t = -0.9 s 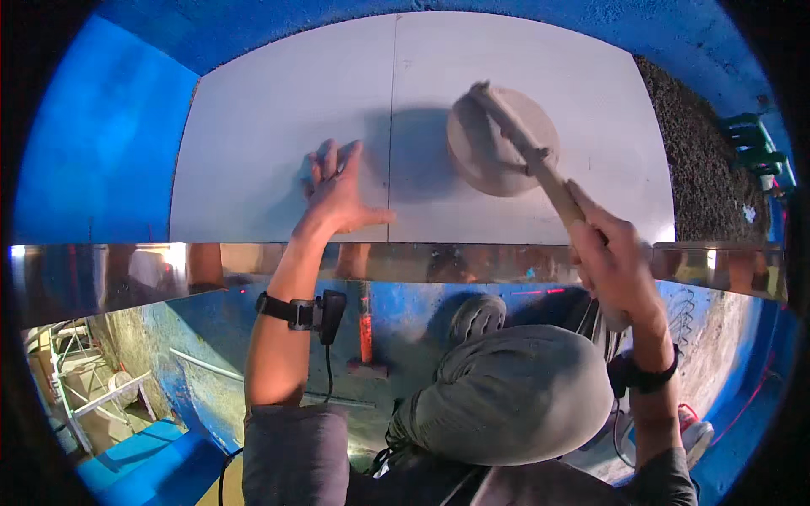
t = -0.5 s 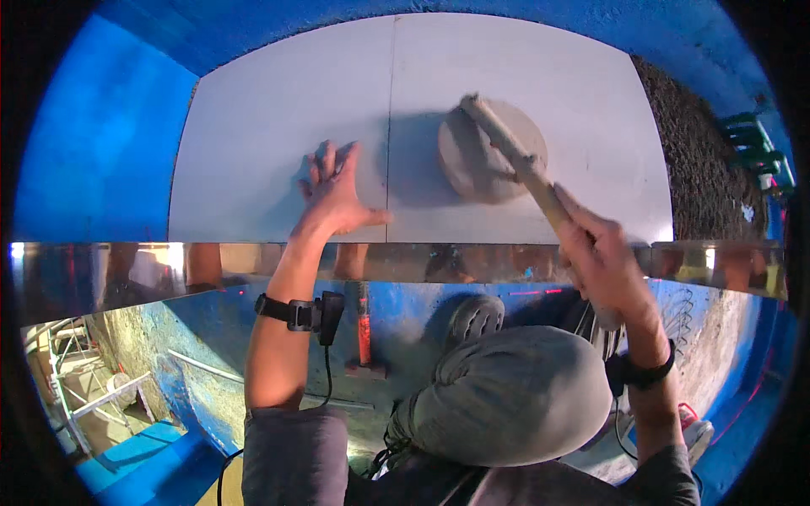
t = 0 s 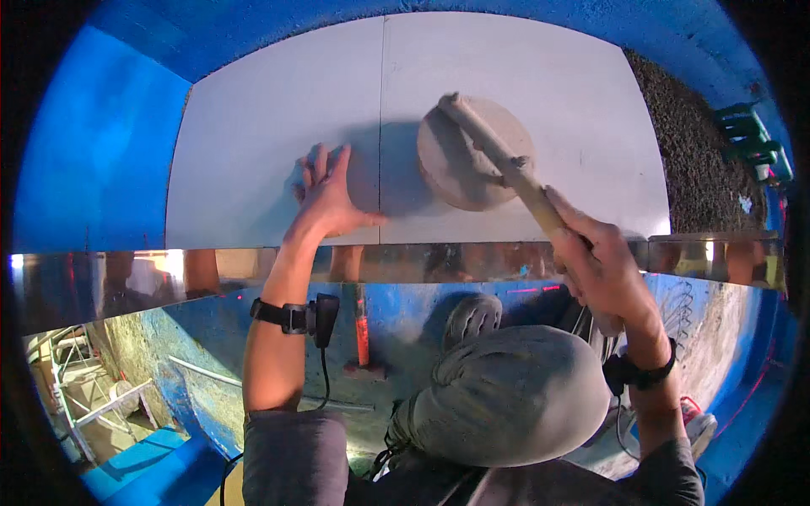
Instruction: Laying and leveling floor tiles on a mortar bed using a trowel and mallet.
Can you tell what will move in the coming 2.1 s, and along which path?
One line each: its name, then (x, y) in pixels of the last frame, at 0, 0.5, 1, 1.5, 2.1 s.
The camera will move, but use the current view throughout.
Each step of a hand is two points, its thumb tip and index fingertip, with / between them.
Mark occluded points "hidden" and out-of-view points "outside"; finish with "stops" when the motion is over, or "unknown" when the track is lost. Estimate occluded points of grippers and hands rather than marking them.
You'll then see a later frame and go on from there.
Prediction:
right hand: (570, 244)/(555, 208) (550, 246)/(544, 214) (562, 245)/(555, 206) (557, 226)/(549, 187) (544, 215)/(539, 179)

